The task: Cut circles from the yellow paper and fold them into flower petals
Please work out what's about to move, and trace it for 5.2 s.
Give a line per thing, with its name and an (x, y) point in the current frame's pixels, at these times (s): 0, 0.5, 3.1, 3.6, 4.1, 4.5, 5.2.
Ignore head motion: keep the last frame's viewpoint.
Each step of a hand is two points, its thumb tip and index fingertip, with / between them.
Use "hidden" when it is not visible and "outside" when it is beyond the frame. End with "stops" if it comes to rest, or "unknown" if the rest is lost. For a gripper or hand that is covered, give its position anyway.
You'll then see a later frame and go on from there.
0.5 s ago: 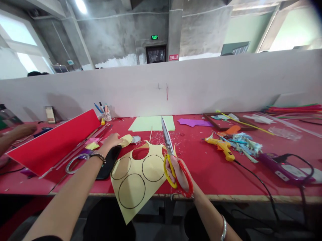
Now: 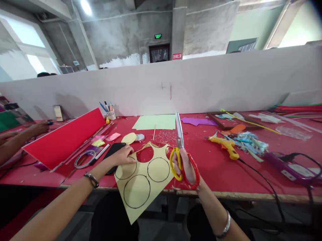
red and yellow scissors: (181, 146) (185, 144) (181, 145) (183, 148) (191, 147) (192, 145) (193, 144)
yellow paper sheet with drawn circles: (142, 175) (148, 155) (148, 133) (139, 149) (153, 152) (153, 155) (140, 140)
left hand: (136, 161)/(134, 155) (140, 143)/(136, 144) (135, 129)/(135, 128) unknown
right hand: (181, 147)/(176, 161) (185, 145)/(179, 158) (179, 146)/(176, 159) (172, 146)/(173, 155) (173, 147)/(181, 152) (175, 146)/(183, 151) (183, 143)/(184, 150)

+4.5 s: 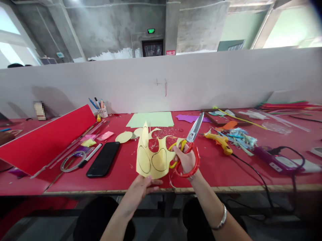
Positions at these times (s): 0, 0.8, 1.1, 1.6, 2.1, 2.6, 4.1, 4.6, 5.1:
red and yellow scissors: (189, 143) (190, 141) (179, 142) (164, 150) (157, 155) (157, 156) hidden (166, 153) (163, 153)
yellow paper sheet with drawn circles: (150, 155) (138, 139) (127, 122) (124, 117) (120, 122) (115, 123) (136, 129) (140, 130) (140, 134)
left hand: (155, 173)/(157, 168) (142, 146)/(146, 148) (134, 128)/(140, 124) (131, 120)/(137, 113) (123, 125)/(129, 115) (118, 126)/(122, 114) (143, 131)/(159, 129) (150, 133)/(164, 132) (148, 137)/(159, 136)
right hand: (172, 144)/(179, 148) (180, 140)/(180, 148) (172, 148)/(171, 155) (164, 159)/(159, 164) (156, 165)/(154, 172) (155, 167)/(155, 173) unknown

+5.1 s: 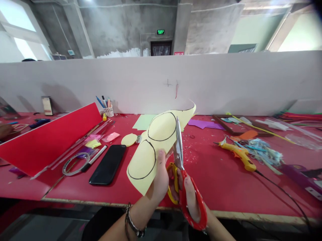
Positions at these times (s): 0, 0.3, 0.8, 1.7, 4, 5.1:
red and yellow scissors: (180, 165) (182, 166) (184, 164) hidden (191, 159) (187, 160)
yellow paper sheet with drawn circles: (152, 141) (154, 141) (157, 142) (155, 139) (151, 134) (144, 132)
left hand: (163, 146)/(174, 143) (168, 147)/(181, 145) (166, 149)/(173, 145) (164, 144)/(173, 144) (154, 142)/(158, 137) (143, 143)/(146, 141)

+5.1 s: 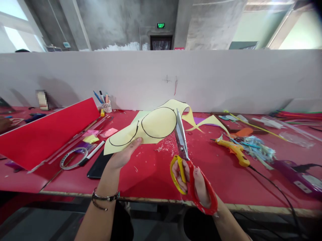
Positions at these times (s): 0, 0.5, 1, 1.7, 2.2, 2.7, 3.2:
red and yellow scissors: (184, 155) (183, 157) (175, 162) (175, 163) (177, 162) (178, 163) (180, 162)
yellow paper sheet with drawn circles: (142, 128) (137, 131) (130, 134) (130, 141) (135, 140) stops
right hand: (189, 166)/(176, 174) (189, 164)/(177, 176) (183, 177)/(172, 183) (179, 175)/(173, 184) (182, 172)/(173, 182) (183, 171)/(168, 181) (184, 170)/(177, 185)

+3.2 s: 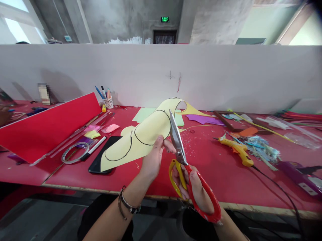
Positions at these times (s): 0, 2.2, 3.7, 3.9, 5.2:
yellow paper sheet with drawn circles: (136, 135) (139, 134) (136, 128) (134, 128) (133, 127)
left hand: (163, 133)/(170, 151) (166, 134)/(169, 160) (157, 134)/(160, 161) (156, 136)/(158, 162) (153, 140)/(153, 168)

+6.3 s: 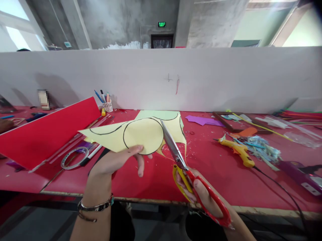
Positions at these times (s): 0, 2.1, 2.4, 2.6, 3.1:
yellow paper sheet with drawn circles: (129, 134) (140, 129) stops
left hand: (143, 144)/(145, 165) (149, 133)/(152, 152) (150, 133)/(153, 152) (150, 134)/(152, 154) (151, 134)/(152, 154)

